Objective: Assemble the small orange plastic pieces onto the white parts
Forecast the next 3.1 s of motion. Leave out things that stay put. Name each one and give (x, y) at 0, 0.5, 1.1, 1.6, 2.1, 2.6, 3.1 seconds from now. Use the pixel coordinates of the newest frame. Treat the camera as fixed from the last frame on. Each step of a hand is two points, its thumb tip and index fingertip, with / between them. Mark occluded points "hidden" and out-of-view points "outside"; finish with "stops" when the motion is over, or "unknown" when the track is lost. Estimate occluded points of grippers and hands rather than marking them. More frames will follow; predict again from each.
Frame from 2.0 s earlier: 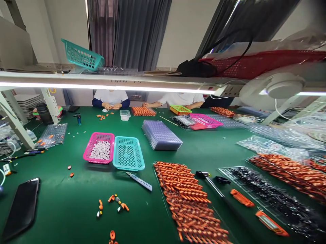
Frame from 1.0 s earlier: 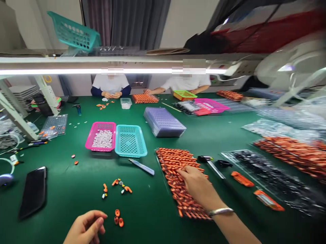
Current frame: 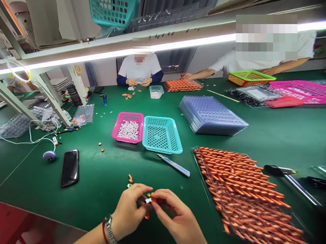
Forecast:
orange earbud stem with white part: (152, 200) (171, 204) (174, 205) (169, 211) (165, 213) (167, 214) (168, 217)
left hand: (148, 207)/(155, 193) (163, 203)/(161, 202) (144, 206)/(145, 208) (142, 201)/(145, 206) (152, 216)/(157, 211) (159, 219)/(158, 211) (161, 219)/(159, 218)
right hand: (154, 202)/(150, 200) (164, 202)/(159, 200) (165, 201)/(164, 205) (162, 206)/(162, 214) (158, 210)/(159, 217) (158, 211)/(160, 220) (158, 212)/(162, 223)

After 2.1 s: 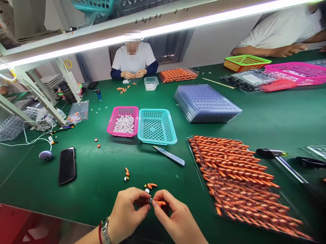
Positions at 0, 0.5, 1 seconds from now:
left hand: (147, 206)/(152, 201) (153, 209)/(152, 202) (154, 209)/(153, 208)

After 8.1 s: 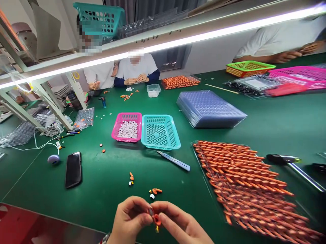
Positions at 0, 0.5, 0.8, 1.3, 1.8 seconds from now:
orange earbud stem with white part: (157, 220) (153, 215) stops
small orange earbud cap: (151, 211) (147, 206) (148, 207) (148, 213) (145, 205)
left hand: (154, 218)/(151, 212) (146, 208)/(144, 201) (148, 209)/(146, 204) (152, 218)/(151, 212) (145, 207)/(144, 200)

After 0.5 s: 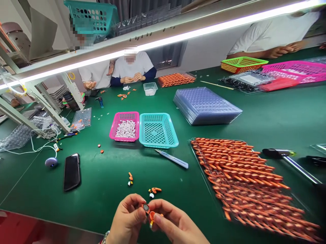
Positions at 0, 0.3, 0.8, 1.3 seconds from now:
small orange earbud cap: (146, 207) (147, 208) (147, 214) (144, 206)
left hand: (145, 209)/(142, 202) (147, 211)/(145, 205) (151, 220)/(151, 213) (144, 208)/(142, 201)
right hand: (152, 212)/(146, 211) (148, 207)/(143, 211) (151, 214)/(151, 221) (155, 208)/(150, 215)

